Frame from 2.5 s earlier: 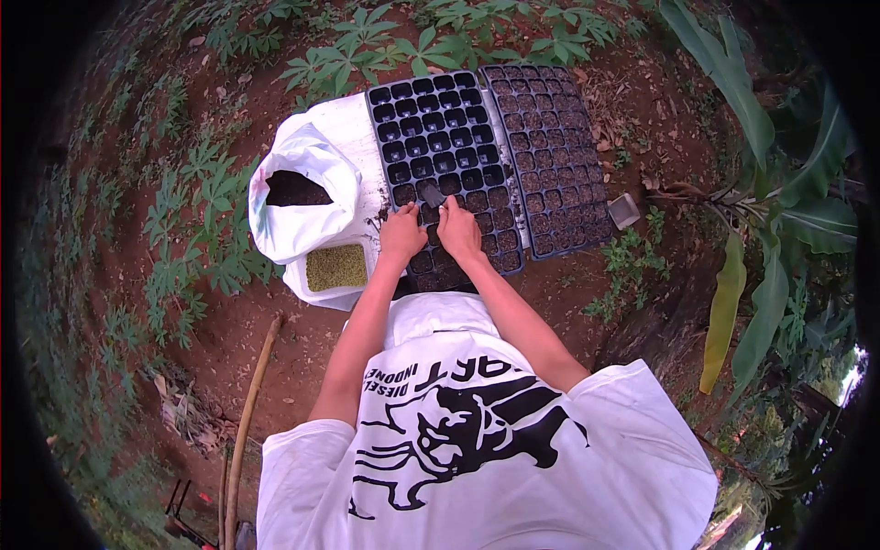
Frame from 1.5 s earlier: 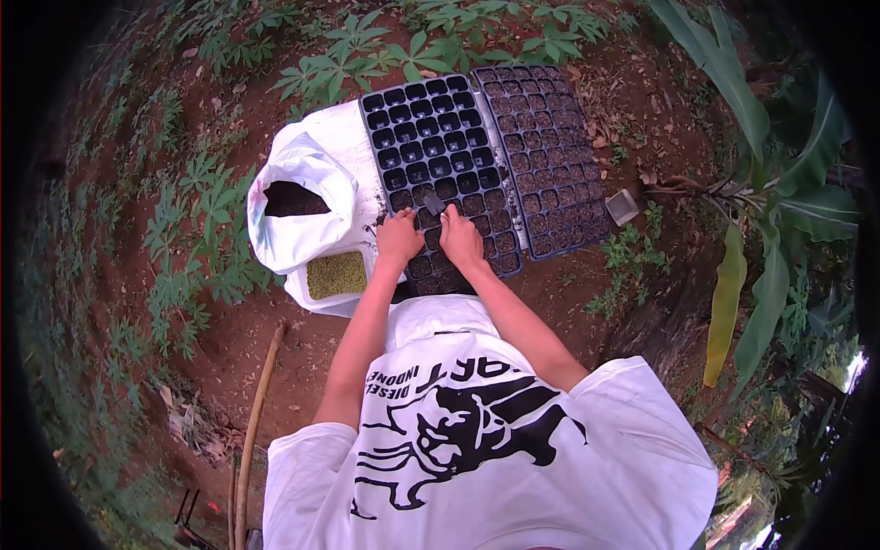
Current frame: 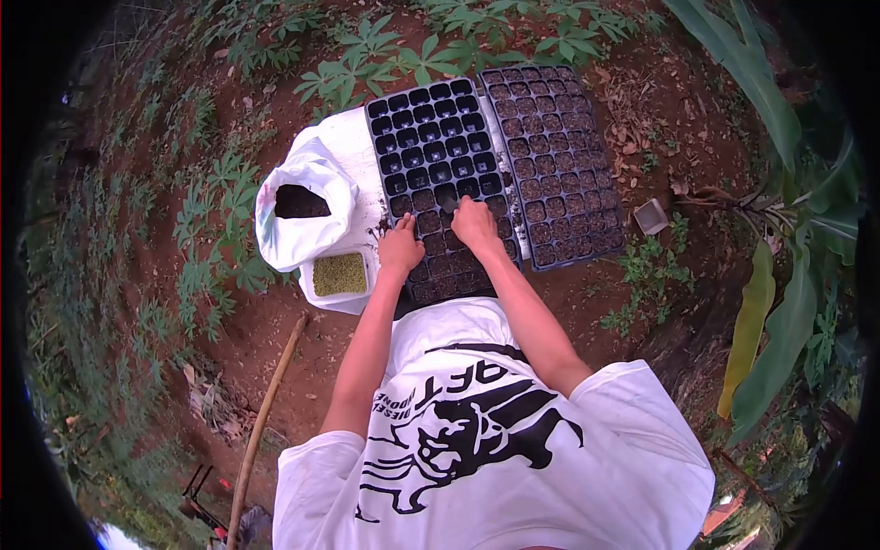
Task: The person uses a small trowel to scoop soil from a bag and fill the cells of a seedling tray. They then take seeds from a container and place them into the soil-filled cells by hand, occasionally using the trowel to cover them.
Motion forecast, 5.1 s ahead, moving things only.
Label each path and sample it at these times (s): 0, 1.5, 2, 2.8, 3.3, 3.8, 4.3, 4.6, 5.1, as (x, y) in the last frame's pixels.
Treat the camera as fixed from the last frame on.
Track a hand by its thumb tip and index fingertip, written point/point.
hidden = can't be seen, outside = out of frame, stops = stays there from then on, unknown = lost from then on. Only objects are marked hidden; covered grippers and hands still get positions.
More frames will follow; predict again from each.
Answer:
small trowel with pale handle: (452, 208) (314, 207) (300, 214) (318, 198) (481, 220) (506, 213) (474, 213) (465, 201) (465, 197)
left hand: (417, 241)/(412, 215) (281, 260)/(280, 251) (270, 259)/(270, 247) (308, 278)/(311, 288) (404, 262)/(405, 258) (429, 245)/(424, 239) (444, 241)/(435, 215) (445, 236)/(434, 208) (446, 230)/(435, 201)
right hand: (457, 209)/(465, 207) (311, 203)/(317, 198) (295, 212)/(307, 210) (320, 220)/(335, 199) (488, 241)/(492, 221) (516, 230)/(515, 209) (487, 222)/(488, 212) (478, 209)/(476, 197) (478, 200)/(478, 193)

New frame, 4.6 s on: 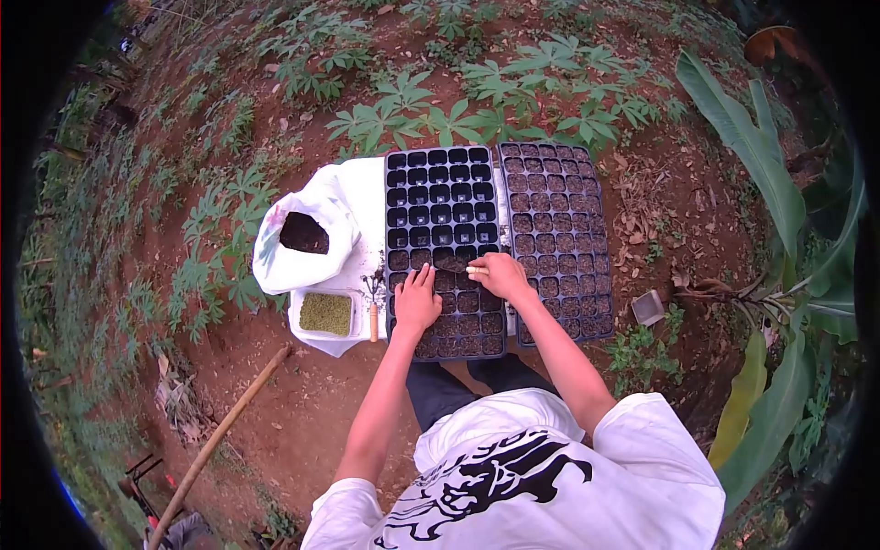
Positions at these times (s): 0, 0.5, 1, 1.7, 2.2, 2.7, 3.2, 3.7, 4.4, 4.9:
small trowel with pale handle: (461, 267) (461, 263) (463, 262) (312, 234) (296, 245) (292, 232) (297, 235) (315, 228) (460, 274) (461, 267)
left hand: (435, 298)/(430, 268) (437, 292)/(432, 262) (418, 286)/(414, 282) (261, 281)/(262, 278) (258, 272)/(258, 270) (253, 265)/(256, 263) (254, 268)/(257, 267) (289, 281)/(293, 278) (430, 294)/(427, 272) (447, 290)/(439, 260)
right hand: (471, 277)/(472, 265) (473, 268)/(475, 262) (471, 269)/(474, 263) (313, 230)/(317, 223) (294, 250)/(303, 246) (292, 234)/(303, 232) (301, 234)/(311, 232) (325, 234)/(333, 232) (472, 277)/(476, 273) (473, 265)/(475, 267)

